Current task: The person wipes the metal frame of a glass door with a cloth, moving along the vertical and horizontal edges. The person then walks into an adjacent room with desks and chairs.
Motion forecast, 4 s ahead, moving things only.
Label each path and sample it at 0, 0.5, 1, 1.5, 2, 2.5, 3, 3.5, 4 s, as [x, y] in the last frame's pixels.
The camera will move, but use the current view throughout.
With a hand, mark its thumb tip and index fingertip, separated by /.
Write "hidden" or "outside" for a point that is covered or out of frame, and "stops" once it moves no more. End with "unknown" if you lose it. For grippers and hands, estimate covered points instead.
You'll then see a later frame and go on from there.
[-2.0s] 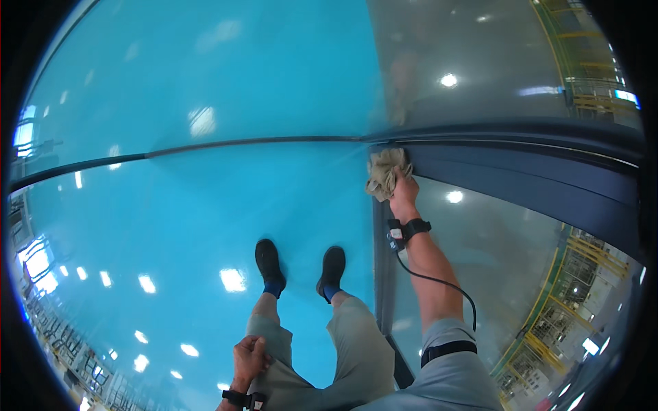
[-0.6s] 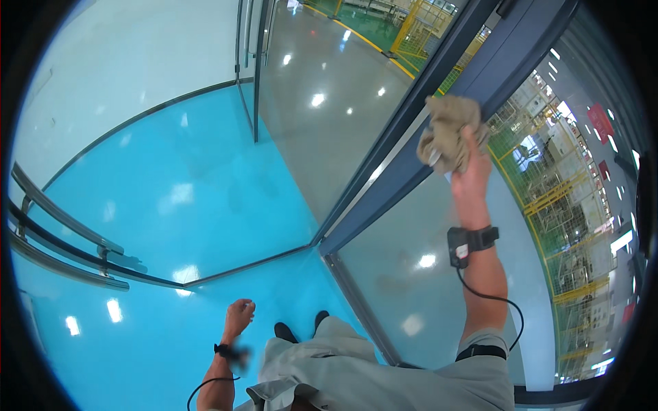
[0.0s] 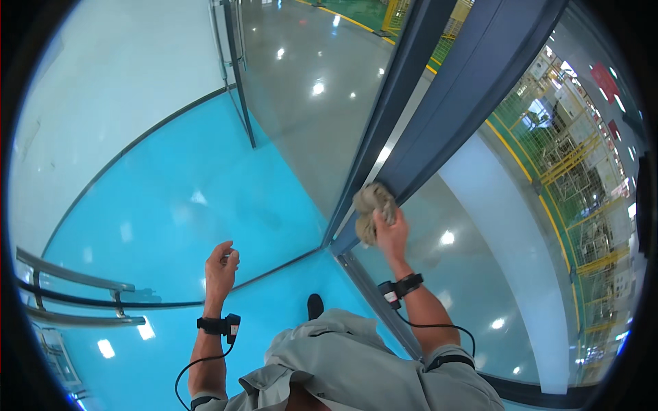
beige cleaning cloth: [373, 211] [350, 231] [390, 215] [393, 230] [380, 252] [480, 235] [602, 180] hidden [494, 230]
left hand: [235, 253]/[232, 245] [231, 245]/[234, 250] [243, 259]/[245, 254] [248, 269]/[248, 261] [250, 280]/[247, 268] [264, 273]/[263, 269] [268, 277]/[265, 267] [272, 278]/[268, 270] [295, 291]/[288, 281]
right hand: [376, 212]/[385, 205] [356, 223]/[360, 221] [408, 209]/[408, 205] [403, 226]/[405, 222] [392, 245]/[391, 245] [503, 237]/[498, 220] [629, 196]/[619, 170] unknown

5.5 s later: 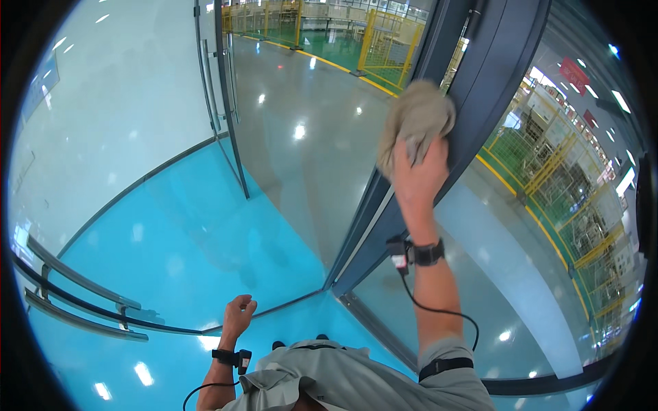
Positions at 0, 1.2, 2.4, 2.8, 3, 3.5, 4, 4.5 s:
beige cleaning cloth: [416, 125] [337, 279] [350, 245] [357, 224] [362, 212] [374, 178] [347, 243] [379, 208]
left hand: [253, 303]/[249, 299] [257, 356]/[250, 353] [259, 396]/[256, 394] [246, 403]/[243, 401] [247, 407]/[244, 406] outside [263, 406]/[258, 404] [278, 401]/[274, 399]
right hand: [399, 141]/[429, 122] [335, 270]/[335, 268] [352, 234]/[344, 237] unknown

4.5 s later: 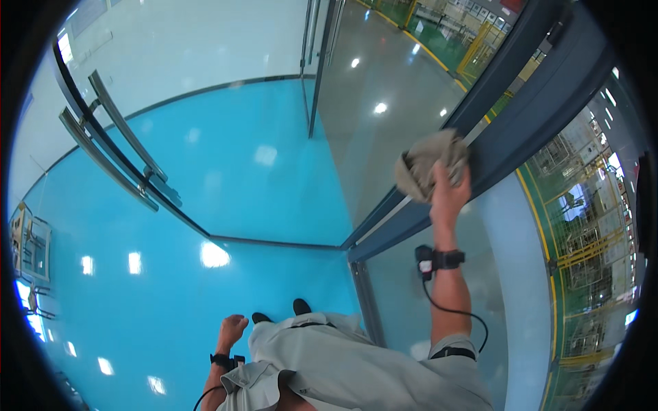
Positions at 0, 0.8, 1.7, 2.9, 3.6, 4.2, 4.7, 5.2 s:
beige cleaning cloth: [430, 164] [373, 227] [401, 211] [425, 176] [507, 56] [420, 180] [383, 218] [402, 187]
left hand: [245, 320]/[242, 319] [247, 339]/[244, 339] [247, 346]/[248, 347] [240, 347]/[239, 349] [242, 327]/[241, 327] [250, 338]/[247, 338] [228, 327]/[229, 330] [165, 326]/[178, 319]
right hand: [436, 164]/[453, 154] [358, 211]/[367, 207] [396, 212]/[401, 196] [421, 177]/[440, 168] [499, 52]/[519, 52] [409, 184]/[428, 171] [381, 210]/[389, 201] [401, 172]/[406, 172]

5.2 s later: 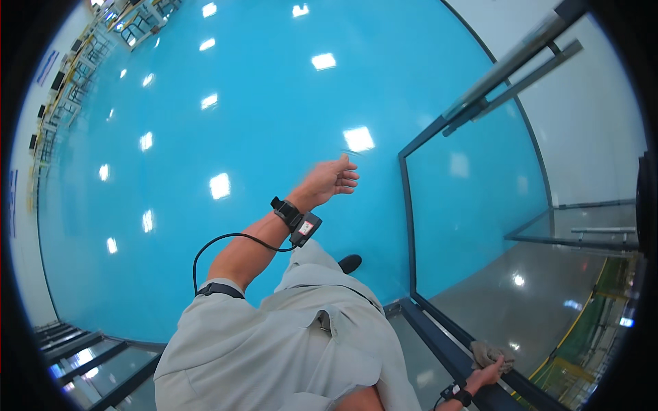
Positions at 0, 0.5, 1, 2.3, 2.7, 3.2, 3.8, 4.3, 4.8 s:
beige cleaning cloth: [489, 357] [528, 338] [508, 227] [255, 30] [173, 21] [158, 19] [149, 16] [136, 21] [134, 24]
left hand: [344, 155]/[354, 169] [301, 195]/[300, 203] [255, 186]/[256, 193] [211, 43]/[213, 47] [175, 16]/[172, 19] [156, 16]/[156, 19] [147, 14]/[147, 17] [134, 20]/[134, 22] [132, 23]/[131, 25]
right hand: [503, 355]/[500, 356] [545, 335]/[537, 340] [484, 189]/[491, 196] [255, 24]/[261, 26] [174, 20]/[176, 24] [164, 14]/[165, 17] [158, 7]/[159, 9] [179, 3]/[180, 4] outside

